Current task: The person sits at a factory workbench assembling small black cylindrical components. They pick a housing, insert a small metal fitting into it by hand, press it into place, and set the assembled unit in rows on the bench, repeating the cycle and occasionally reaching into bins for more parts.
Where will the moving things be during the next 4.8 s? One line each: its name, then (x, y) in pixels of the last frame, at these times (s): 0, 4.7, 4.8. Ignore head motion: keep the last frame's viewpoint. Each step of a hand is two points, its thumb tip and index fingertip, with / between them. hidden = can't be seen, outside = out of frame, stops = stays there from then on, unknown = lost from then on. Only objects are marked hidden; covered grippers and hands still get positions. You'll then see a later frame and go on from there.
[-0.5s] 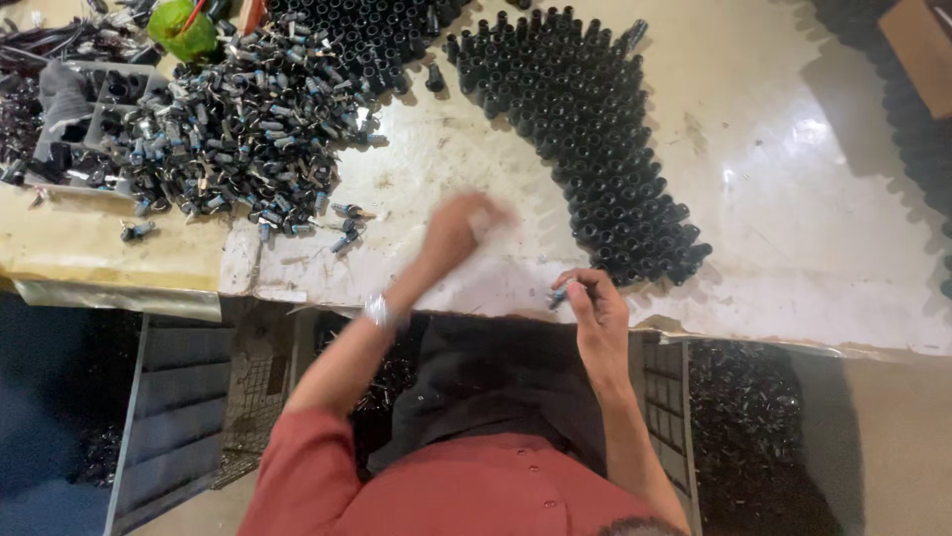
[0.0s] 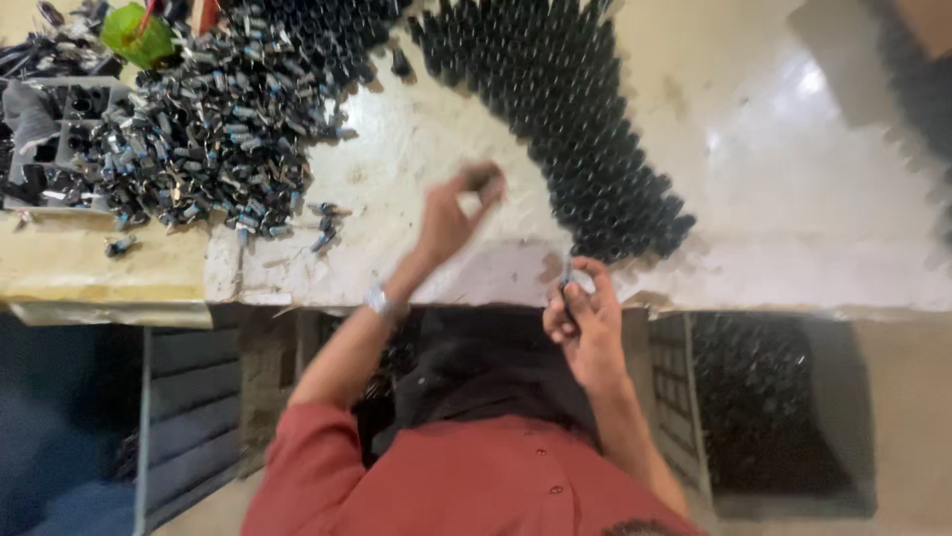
left hand: (497, 187)/(497, 168) (343, 263)/(354, 266) (349, 271)/(359, 263)
right hand: (570, 280)/(569, 257) outside outside

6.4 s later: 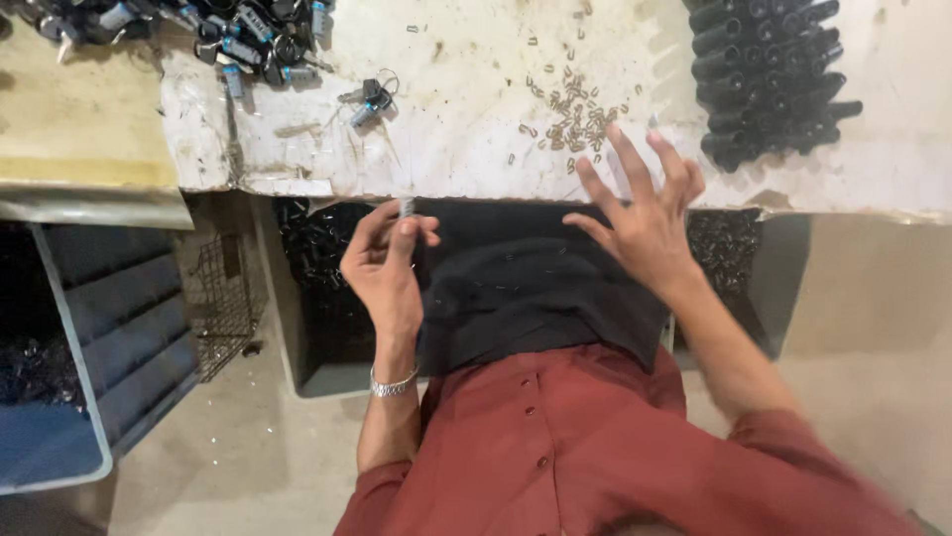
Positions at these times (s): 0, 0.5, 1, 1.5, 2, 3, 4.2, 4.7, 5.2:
grey lock cylinder with key: (406, 210) (566, 192) (610, 213) (651, 210) (703, 198) (595, 262) (561, 266) hidden hidden
black cylindrical housing: hidden hidden hidden hidden outside (586, 264) (547, 264) hidden hidden
grey lock cylinder with key: (370, 104) (370, 104) (370, 104) (370, 104) (370, 104) (370, 104) (370, 104) (370, 104) (516, 201)
left hand: (409, 219)/(403, 203) (556, 199)/(565, 191) (601, 220)/(606, 211) outside outside (583, 249)/(596, 207) (546, 243)/(554, 201) (349, 143)/(322, 120) (503, 206)/(505, 171)
right hand: (570, 212)/(580, 167) (619, 209)/(617, 193) (618, 222)/(633, 213) (665, 215)/(660, 203) (708, 212)/(704, 174) (606, 264)/(618, 274) (584, 243)/(571, 273) (595, 215)/(602, 201) (614, 215)/(604, 199)

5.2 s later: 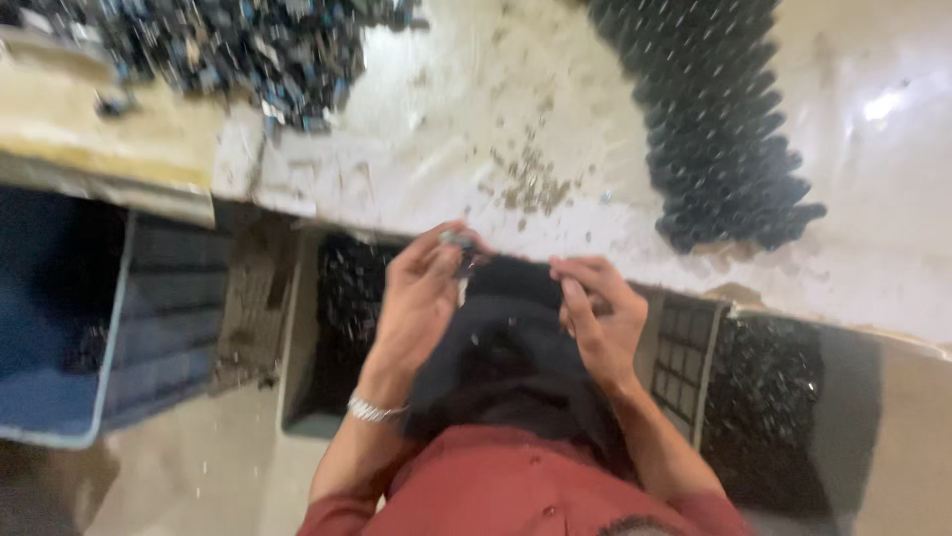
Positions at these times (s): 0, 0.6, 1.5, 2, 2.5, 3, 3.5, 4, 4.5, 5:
grey lock cylinder with key: (458, 243) (557, 285) (614, 283) (635, 277) (580, 296) (476, 348) hidden hidden hidden hidden
black cylindrical housing: hidden hidden hidden outside (563, 283) (451, 338) hidden hidden hidden hidden
left hand: (455, 251)/(466, 225) (544, 296)/(547, 284) (535, 36)/(544, 32) outside (554, 291)/(545, 257) (431, 316)/(451, 298) outside outside outside outside
right hand: (567, 284)/(557, 266) (567, 297)/(574, 289) (620, 289)/(622, 278) (640, 289)/(633, 254) (597, 308)/(593, 300) (519, 322)/(525, 296) (564, 308)/(569, 296) (603, 308)/(604, 299) (594, 268)/(583, 249) (586, 289)/(570, 269)

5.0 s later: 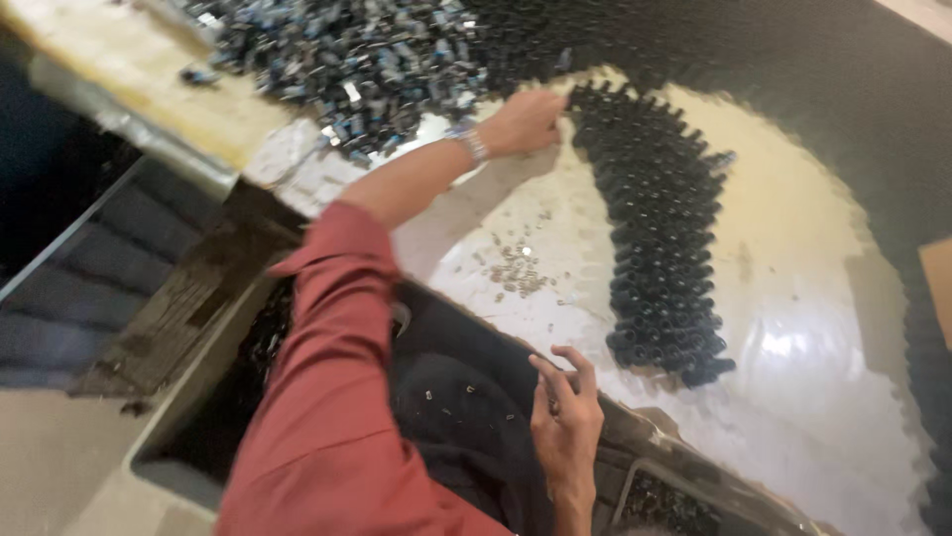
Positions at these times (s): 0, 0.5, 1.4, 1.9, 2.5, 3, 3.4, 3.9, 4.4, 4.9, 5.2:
black cylindrical housing: hidden (472, 206) (453, 251) (450, 253) (460, 228) (577, 176) stops
black cylindrical housing: (720, 161) hidden hidden hidden hidden hidden hidden hidden (722, 183) (739, 181) (748, 183)
left hand: (566, 135)/(562, 111) (476, 220)/(485, 205) (469, 271)/(466, 245) (469, 271)/(470, 246) (472, 244)/(478, 225) (564, 184)/(571, 170) (560, 80)/(564, 86) (568, 69)/(582, 80) (572, 71)/(594, 87) (579, 65)/(600, 81) (585, 69)/(597, 85)
right hand: (543, 381)/(536, 357) (554, 296)/(546, 280) (472, 254)/(482, 246) (478, 251)/(477, 248) (509, 299)/(511, 278) (826, 248)/(811, 238) (713, 196)/(707, 186) (705, 212)/(699, 193) (719, 191)/(716, 170) (730, 182)/(734, 166) (736, 190)/(767, 160)

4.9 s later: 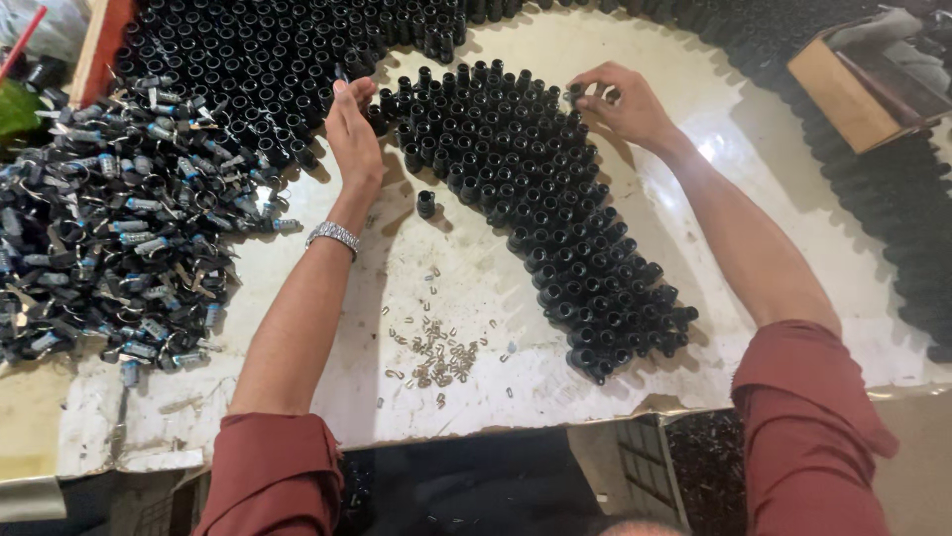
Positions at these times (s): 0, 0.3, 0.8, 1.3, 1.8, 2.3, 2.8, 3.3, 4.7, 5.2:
black cylindrical housing: (576, 94) (585, 91) (580, 82) (580, 82) (589, 69) (533, 180) (462, 440) (459, 468) (439, 215) (467, 224)
left hand: (332, 73)/(370, 69) (341, 74)/(371, 76) (341, 74)/(372, 81) (338, 71)/(372, 80) (341, 60)/(373, 71) (537, 223)/(523, 143) (442, 430)/(466, 420) (477, 463)/(477, 431) (442, 215)/(428, 196) (409, 278)/(403, 265)
right hand: (568, 101)/(562, 81) (578, 106)/(590, 57) (579, 112)/(553, 99) (582, 101)/(590, 92) (577, 80)/(567, 59) (551, 198)/(525, 162) (492, 429)/(502, 436) (483, 465)/(488, 470) (737, 370)/(741, 362) (699, 286)/(671, 275)

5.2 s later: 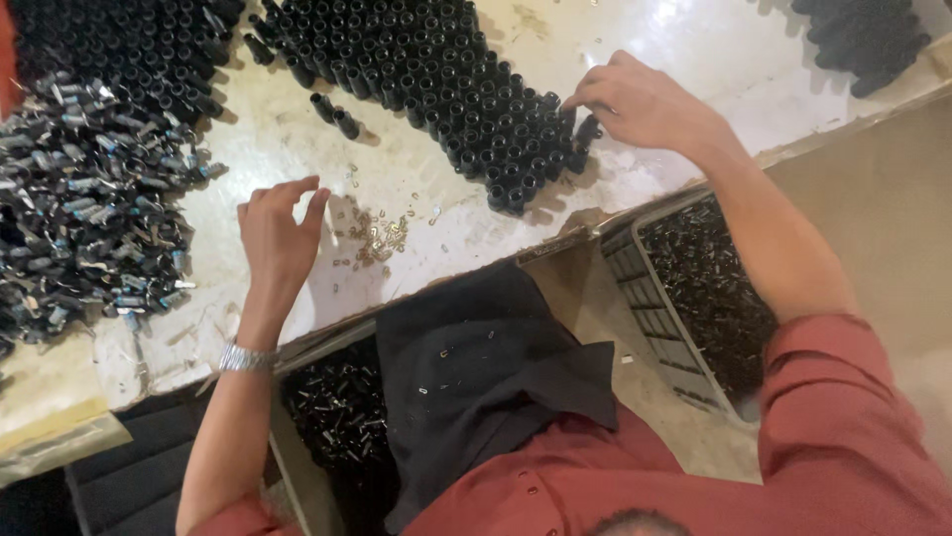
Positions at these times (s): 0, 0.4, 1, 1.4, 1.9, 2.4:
left hand: (324, 194)/(318, 184) (330, 228)/(329, 223) stops
right hand: (595, 112)/(568, 111) (573, 121)/(570, 103) (586, 101)/(587, 97) (591, 86)/(588, 81) (555, 98)/(550, 85) (573, 82)/(563, 80)

